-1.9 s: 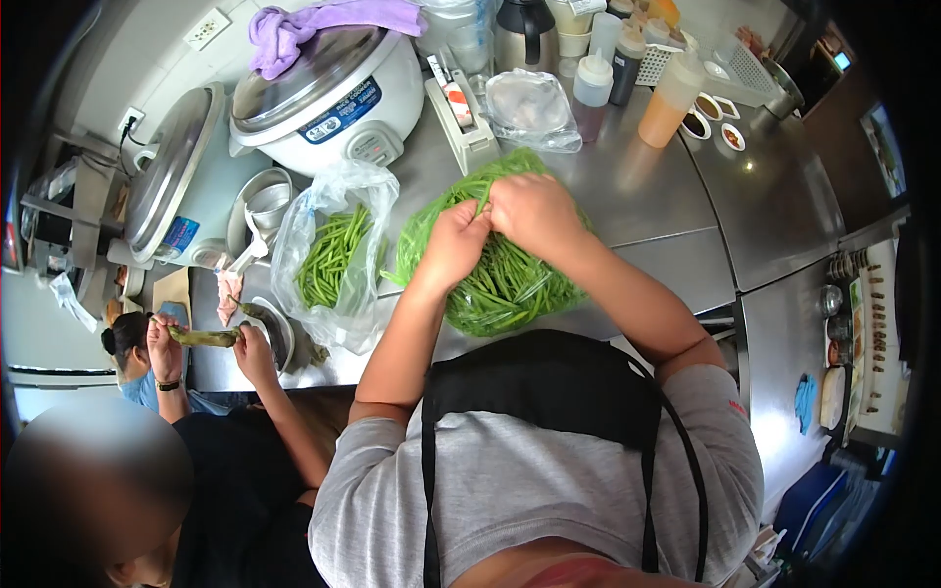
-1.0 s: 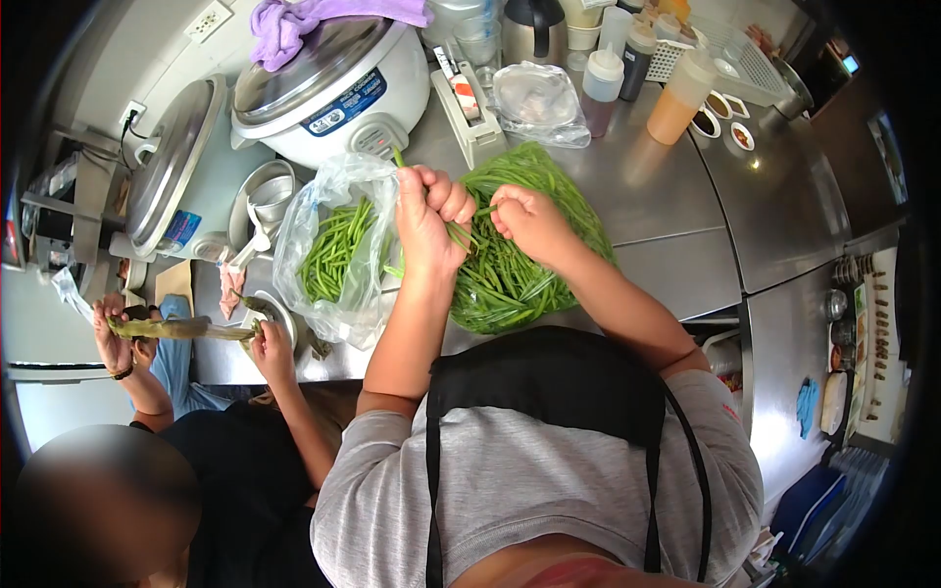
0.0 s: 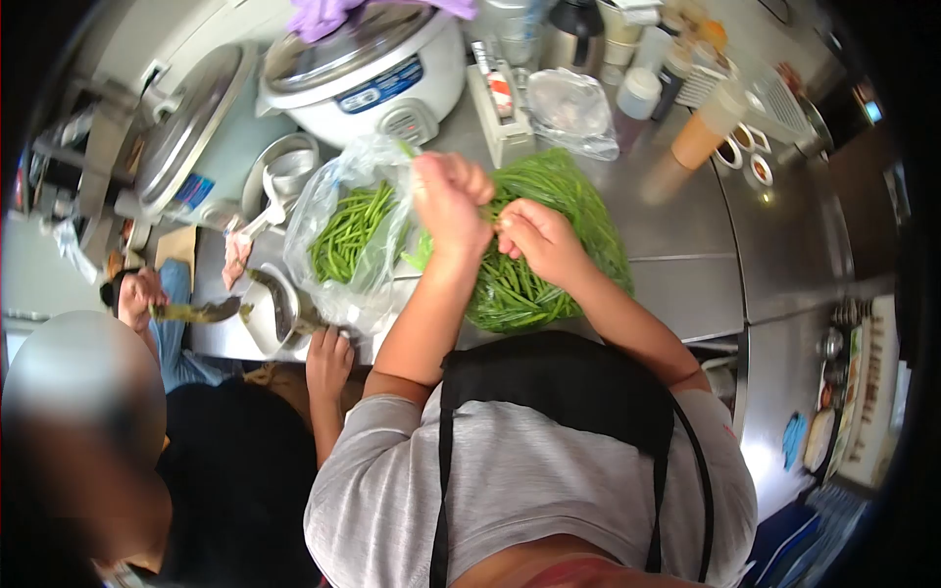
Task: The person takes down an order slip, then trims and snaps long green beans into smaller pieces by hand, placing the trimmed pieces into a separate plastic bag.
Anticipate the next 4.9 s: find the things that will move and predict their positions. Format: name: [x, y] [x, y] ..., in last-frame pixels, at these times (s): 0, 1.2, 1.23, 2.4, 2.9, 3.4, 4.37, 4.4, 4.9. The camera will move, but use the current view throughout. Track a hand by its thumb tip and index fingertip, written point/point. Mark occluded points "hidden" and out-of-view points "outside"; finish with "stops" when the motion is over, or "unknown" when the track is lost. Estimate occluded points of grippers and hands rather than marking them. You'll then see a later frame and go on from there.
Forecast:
small bunch of green beans: [450, 188] [357, 204] [357, 204] hidden hidden hidden hidden hidden hidden
small bunch of green beans: hidden hidden hidden [517, 213] [522, 210] [516, 220] [444, 214] [442, 213] [494, 203]
left hand: [408, 152]/[447, 178] [372, 193]/[361, 182] [383, 188]/[375, 176] [518, 220]/[509, 223] [520, 216]/[526, 234] [517, 223]/[524, 237] [452, 211]/[464, 214] [447, 207]/[460, 207] [484, 197]/[495, 191]
right hand: [507, 222]/[503, 229] [495, 223]/[500, 217] [488, 224]/[496, 220] [537, 202]/[537, 205] [584, 175]/[588, 184] [543, 215]/[539, 208] [588, 193]/[589, 197] [573, 207]/[577, 207] [517, 229]/[517, 231]

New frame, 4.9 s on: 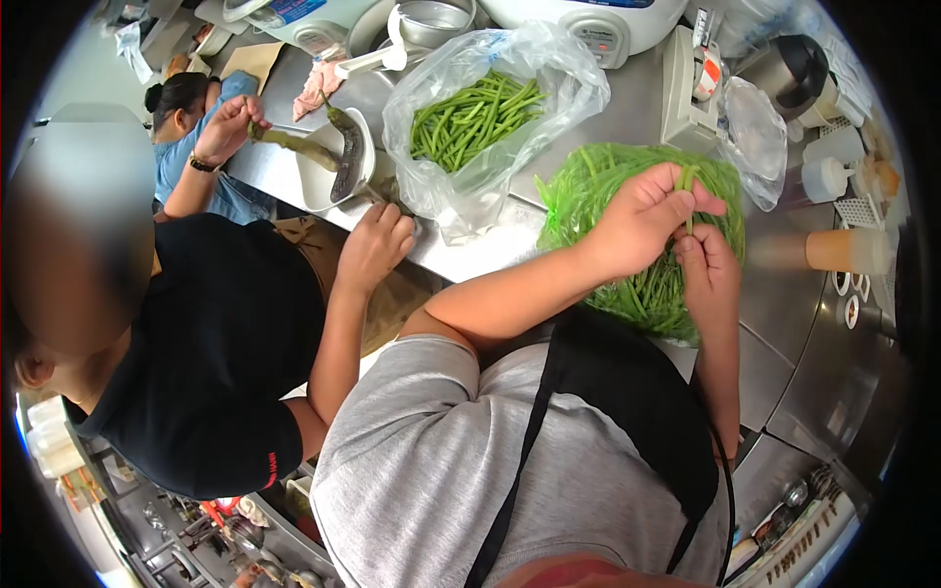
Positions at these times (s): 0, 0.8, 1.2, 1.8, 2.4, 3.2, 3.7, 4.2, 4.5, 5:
green plastic bag of long beans: [635, 243] [635, 243] [635, 243] [635, 243] [669, 248] [734, 305] [728, 299] [716, 291] [718, 291] [726, 300]
clear plastic bag of bean pieces: [479, 123] [479, 123] [479, 123] [479, 123] [479, 123] [479, 123] [479, 123] [510, 122] [610, 149] [644, 173]
small bunch of green beans: [685, 201] [665, 193] [655, 190] [553, 78] hidden hidden hidden hidden hidden hidden
left hand: [691, 195]/[707, 199] [665, 167]/[678, 169] [648, 151]/[663, 155] [560, 95]/[558, 83] [646, 210]/[612, 158] [764, 247]/[762, 233] [724, 197]/[716, 173] [572, 152]/[566, 140] [663, 175]/[664, 159] [797, 279]/[807, 267]
right hand: [685, 238]/[680, 238] [678, 248]/[677, 233] [689, 259]/[680, 257] [713, 245]/[708, 233] [721, 283]/[744, 254] [800, 274]/[795, 269] [815, 289]/[807, 282] [806, 287]/[800, 282] [809, 288]/[803, 281] [800, 295]/[795, 294]

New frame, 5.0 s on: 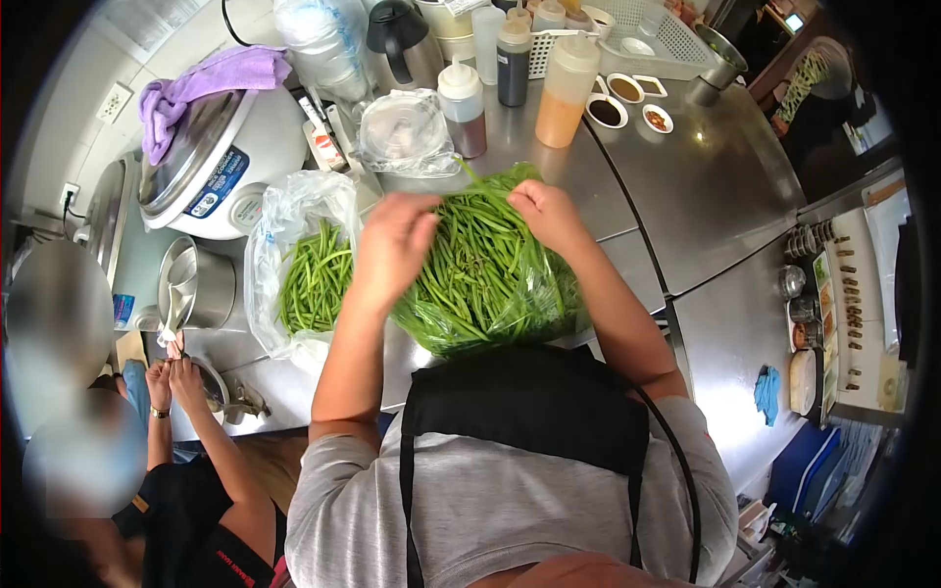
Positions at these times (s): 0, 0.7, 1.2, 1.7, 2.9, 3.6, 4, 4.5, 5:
handful of long green beans: hidden hidden hidden hidden [461, 152] [465, 220] [469, 234] [470, 240] [478, 246]
left hand: [431, 218]/[430, 199] [456, 218]/[460, 206] [482, 246]/[490, 232] [475, 255]/[478, 230] [471, 256]/[477, 241] [456, 213]/[453, 201] [473, 225]/[476, 213] [434, 213]/[459, 212] [427, 201]/[452, 205]
right hand: [510, 199]/[514, 200] [518, 215]/[511, 206] [601, 195]/[600, 191] [511, 200]/[503, 200] [499, 163]/[490, 154] [507, 257]/[509, 240] [512, 260]/[526, 259] [519, 246]/[516, 255] [539, 256]/[541, 278]

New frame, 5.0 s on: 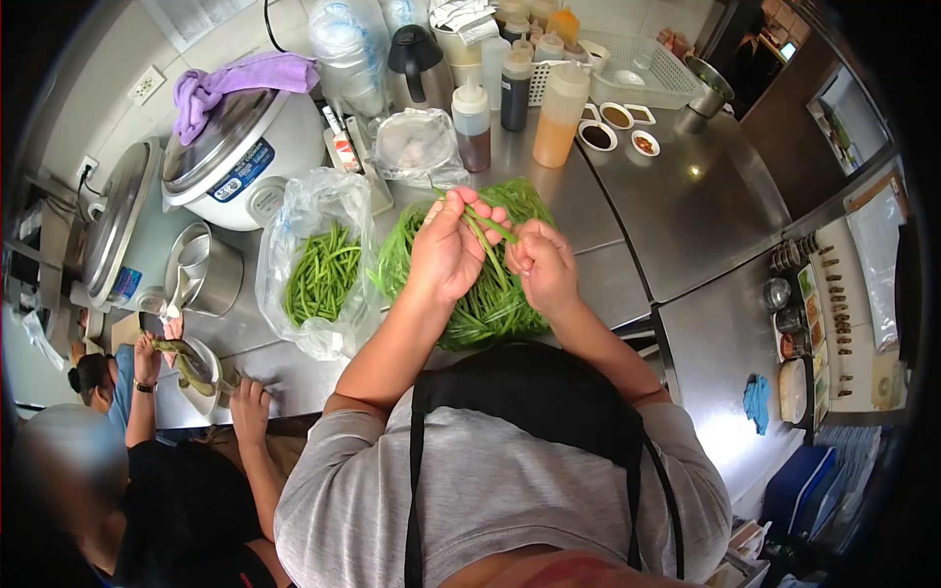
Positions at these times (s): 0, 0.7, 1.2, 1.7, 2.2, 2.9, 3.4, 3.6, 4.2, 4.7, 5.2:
handful of long green beans: [479, 226] [471, 234] [485, 232] [482, 234] [368, 202] [359, 212] [440, 177] [453, 191] [469, 202] [468, 239] [461, 214]
left hand: [438, 188]/[459, 192] [478, 226]/[483, 239] [484, 222]/[490, 241] [484, 228]/[480, 227] [331, 164]/[351, 158] [315, 182]/[340, 156] [405, 154]/[436, 143] [432, 175]/[464, 173] [473, 200]/[477, 210] [484, 245]/[463, 242] [475, 223]/[472, 224]
right hand: [530, 235]/[532, 255] [490, 228]/[497, 223] [500, 219]/[498, 230] [495, 226]/[500, 237] [503, 250]/[507, 253] [457, 248]/[452, 238] [490, 203]/[491, 209] [502, 196]/[497, 200] [491, 202]/[496, 197] [499, 224]/[500, 217] [493, 214]/[496, 210]

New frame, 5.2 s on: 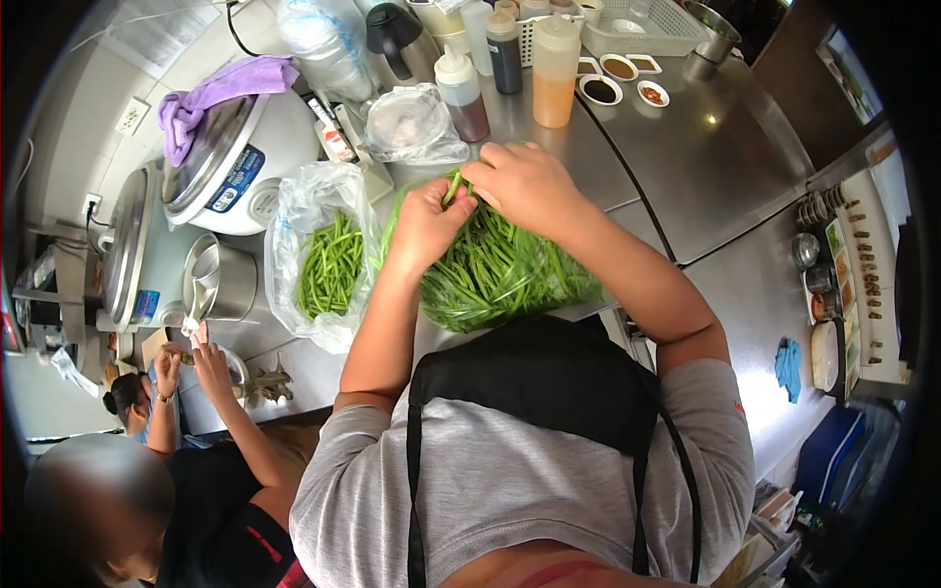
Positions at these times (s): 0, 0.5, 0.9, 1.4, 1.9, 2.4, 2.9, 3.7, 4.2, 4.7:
handful of long green beans: [451, 193] [411, 169] [421, 178] [459, 210] [446, 190] [416, 162] [378, 181] [449, 187] [404, 176] [386, 196]
left hand: [469, 200]/[466, 201] [432, 163]/[432, 164] [408, 156]/[415, 152] [475, 218]/[457, 213] [458, 184]/[455, 189] [405, 153]/[410, 153] [370, 165]/[379, 162] [451, 181]/[459, 183] [406, 165]/[412, 166] [383, 172]/[387, 178]
right hand: [484, 189]/[486, 184] [466, 192]/[472, 199] [480, 164]/[471, 176] [501, 196]/[495, 193] [484, 154]/[471, 149] [470, 185]/[472, 201] [462, 218]/[468, 214] [482, 148]/[478, 159] [468, 175]/[471, 185] [464, 213]/[468, 208]

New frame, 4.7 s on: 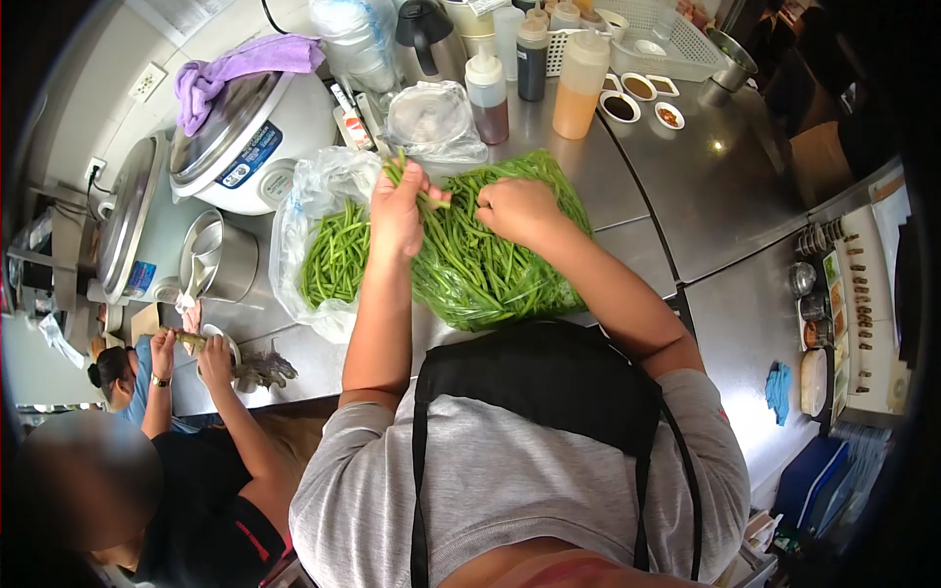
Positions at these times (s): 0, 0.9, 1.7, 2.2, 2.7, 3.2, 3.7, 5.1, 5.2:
handful of long green beans: [412, 187] [424, 175] [420, 183] [464, 187] [413, 161] [409, 177] [410, 189] [412, 175] [397, 178]
left hand: [412, 162]/[415, 169] [443, 164]/[446, 164] [437, 176]/[437, 178] [473, 194]/[473, 188] [415, 150]/[419, 147] [403, 161]/[413, 166] [414, 165]/[417, 173] [415, 159]/[426, 164] [398, 157]/[409, 162]
right hand: [485, 212]/[489, 208] [492, 192]/[491, 191] [487, 196]/[482, 189] [489, 167]/[490, 170] [488, 180]/[483, 175] [504, 142]/[501, 155] [472, 180]/[480, 180] [489, 173]/[490, 174] [485, 183]/[486, 181]

